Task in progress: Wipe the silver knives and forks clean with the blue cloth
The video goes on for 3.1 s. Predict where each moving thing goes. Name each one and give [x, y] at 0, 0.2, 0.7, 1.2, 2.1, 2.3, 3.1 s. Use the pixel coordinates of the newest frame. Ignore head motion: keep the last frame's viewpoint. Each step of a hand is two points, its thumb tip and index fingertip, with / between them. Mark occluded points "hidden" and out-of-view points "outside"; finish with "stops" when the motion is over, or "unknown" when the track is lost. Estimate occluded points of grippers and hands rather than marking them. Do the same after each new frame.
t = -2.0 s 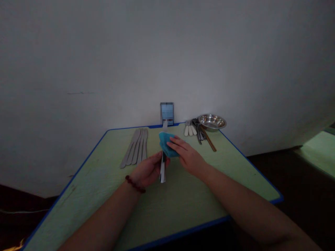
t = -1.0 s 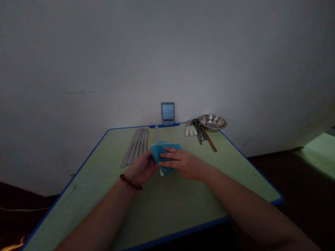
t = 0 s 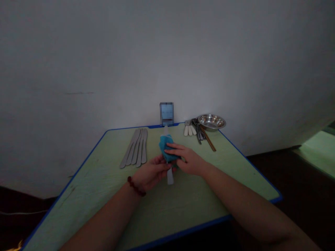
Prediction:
blue cloth: [168, 147] [169, 148] [172, 150] [173, 150] [183, 141] [187, 139] [194, 134]
silver table knife: [168, 158] [170, 158] [172, 159] [175, 160] [180, 163] [182, 164] [184, 166]
left hand: [172, 166]/[174, 154] [174, 167]/[176, 156] [177, 169]/[177, 162] [180, 171]/[179, 166] [183, 179]/[184, 172] [184, 180]/[185, 174] [185, 183]/[186, 175]
right hand: [176, 159]/[164, 152] [172, 155]/[168, 153] [170, 152]/[168, 152] [172, 150]/[171, 150] [185, 138]/[184, 139] [187, 136]/[187, 136] [194, 132]/[193, 131]

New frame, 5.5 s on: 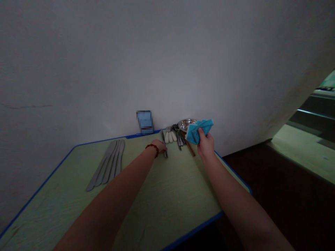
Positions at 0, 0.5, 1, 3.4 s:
blue cloth: [198, 130] [198, 131] [199, 131] [190, 138]
silver table knife: hidden [164, 144] [165, 144] [156, 152]
right hand: [200, 129]/[199, 128] [200, 128]/[200, 127] [200, 128]/[200, 128] [190, 136]/[190, 135]

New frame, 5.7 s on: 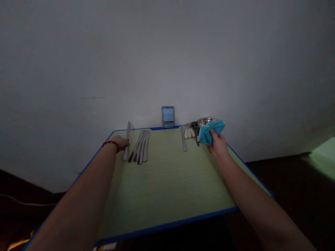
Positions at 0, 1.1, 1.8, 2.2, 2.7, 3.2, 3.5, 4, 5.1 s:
blue cloth: [210, 131] [194, 139] [189, 141] [185, 135] [187, 132] [175, 136] [184, 131] [191, 129] [180, 134]
silver table knife: [128, 141] [155, 145] [162, 149] [163, 149] [169, 151] [171, 153] [170, 152] [170, 154] [172, 156]
left hand: [129, 145]/[127, 145] [157, 148]/[156, 146] [166, 153]/[163, 149] [167, 153]/[168, 149] [172, 155]/[173, 152] [175, 156]/[176, 154] [174, 156]/[174, 153] [175, 158]/[175, 156] [177, 159]/[178, 155]
right hand: [211, 130]/[211, 129] [204, 132]/[195, 131] [196, 138]/[194, 135] [188, 134]/[187, 130] [188, 135]/[189, 129] [184, 147]/[178, 132] [186, 138]/[183, 130] [191, 134]/[190, 129] unknown

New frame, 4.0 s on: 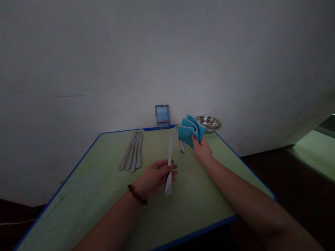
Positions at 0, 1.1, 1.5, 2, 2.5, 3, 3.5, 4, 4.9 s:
blue cloth: [191, 131] [180, 137] [175, 140] [190, 129] [202, 133] [199, 132] [186, 139] [182, 138] [177, 137]

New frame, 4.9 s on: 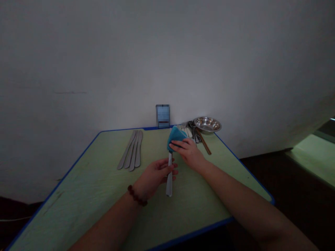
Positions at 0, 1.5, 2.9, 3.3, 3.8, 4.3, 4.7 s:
blue cloth: [176, 137] [183, 131] [186, 135] [185, 137] [182, 139] stops
silver table knife: [170, 160] [174, 162] [177, 164] [177, 163] [177, 164] [177, 164] [174, 162]
left hand: [177, 166]/[177, 162] [178, 171]/[179, 166] [181, 173]/[181, 169] [181, 173]/[181, 168] [181, 174]/[181, 170] [180, 174]/[181, 169] [176, 171]/[178, 170]
right hand: [180, 151]/[169, 145] [190, 144]/[178, 135] [194, 142]/[187, 126] [192, 140]/[191, 126] [188, 141]/[187, 128] stops

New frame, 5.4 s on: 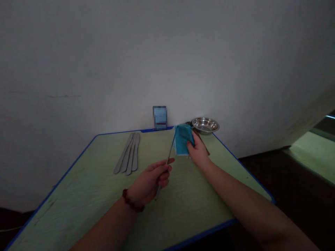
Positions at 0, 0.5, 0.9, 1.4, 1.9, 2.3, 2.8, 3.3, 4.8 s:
blue cloth: [183, 139] [176, 137] [172, 139] [173, 137] [177, 134] [182, 132] [186, 129] [186, 129] [172, 143]
silver table knife: [167, 161] [167, 158] [164, 159] [166, 160] [169, 163] [171, 165] [173, 167] [174, 169] [168, 165]
left hand: [170, 166]/[175, 161] [168, 164]/[173, 158] [167, 163]/[170, 158] [169, 165]/[171, 158] [172, 167]/[175, 160] [174, 169]/[177, 162] [177, 172]/[179, 166] [178, 175]/[180, 168] [171, 168]/[173, 163]
right hand: [188, 142]/[187, 128] [183, 150]/[176, 136] [180, 154]/[167, 146] [181, 152]/[166, 146] [185, 149]/[171, 140] [188, 147]/[175, 136] [191, 144]/[180, 133] [192, 143]/[181, 132] [177, 154]/[167, 152]

